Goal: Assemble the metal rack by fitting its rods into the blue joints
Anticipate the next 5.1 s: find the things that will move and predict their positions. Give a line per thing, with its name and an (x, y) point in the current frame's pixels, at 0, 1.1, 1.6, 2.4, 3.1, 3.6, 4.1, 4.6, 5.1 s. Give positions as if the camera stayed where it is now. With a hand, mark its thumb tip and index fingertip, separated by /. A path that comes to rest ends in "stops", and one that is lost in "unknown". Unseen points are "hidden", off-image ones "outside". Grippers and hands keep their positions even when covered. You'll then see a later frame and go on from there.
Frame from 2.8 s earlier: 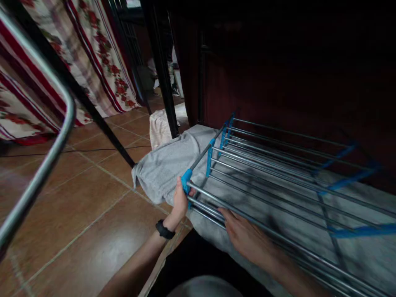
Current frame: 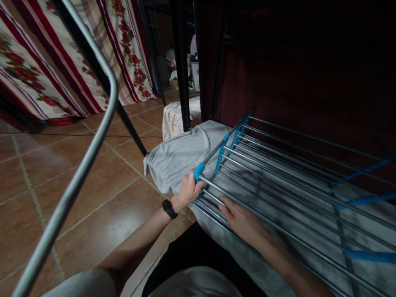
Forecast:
metal rack with blue joints: (291, 196) (295, 193) (296, 191) (295, 192) (294, 189) (293, 189) (297, 192) (307, 195) (299, 184)
left hand: (204, 180)/(202, 175) (203, 180)/(203, 175) (203, 176)/(201, 185) (205, 178)/(199, 185) (196, 177)/(201, 181) (193, 173)/(202, 179) (192, 174)/(201, 180) (189, 160)/(197, 164) (227, 130)/(228, 138)
right hand: (221, 206)/(217, 199) (242, 225)/(239, 214) (247, 222)/(245, 219) (245, 222)/(242, 217) (246, 222)/(245, 216) (246, 223)/(244, 219) (245, 221)/(242, 216) (276, 254)/(261, 234) (266, 168)/(261, 162)

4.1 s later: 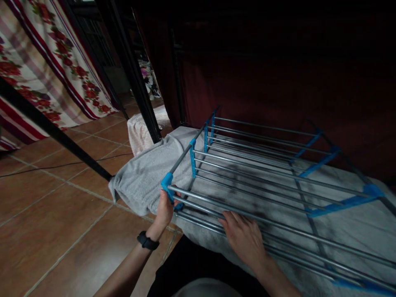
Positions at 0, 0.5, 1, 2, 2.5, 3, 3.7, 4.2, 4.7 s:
metal rack with blue joints: (257, 180) (262, 181) (258, 172) (255, 171) (255, 170) (255, 172) (256, 173) (252, 176) (258, 178)
left hand: (161, 190)/(174, 192) (154, 176)/(167, 177) (190, 136)/(193, 143) (196, 138)/(198, 146) (196, 138)/(198, 146) (198, 138)/(199, 147) (199, 139)/(199, 147) (198, 139)/(200, 147) (186, 156)/(186, 157)
right hand: (223, 220)/(220, 216) (249, 244)/(234, 230) (231, 165)/(227, 160) (225, 159)/(224, 160) (225, 160)/(224, 162) (225, 160)/(224, 161) (224, 159)/(227, 165) (225, 159)/(222, 159) (267, 191)/(255, 186)

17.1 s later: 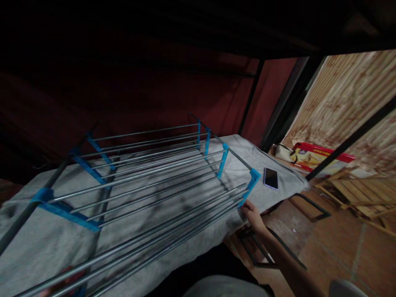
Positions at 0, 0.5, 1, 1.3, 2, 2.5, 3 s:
right hand: (243, 207)/(241, 207) (256, 193)/(252, 185) unknown

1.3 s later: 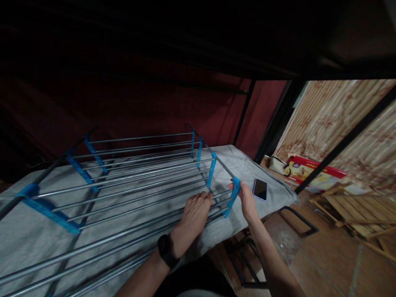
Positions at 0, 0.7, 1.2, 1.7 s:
left hand: (207, 204)/(212, 198) (218, 198)/(222, 194) (234, 192)/(231, 192) (236, 191)/(233, 192)

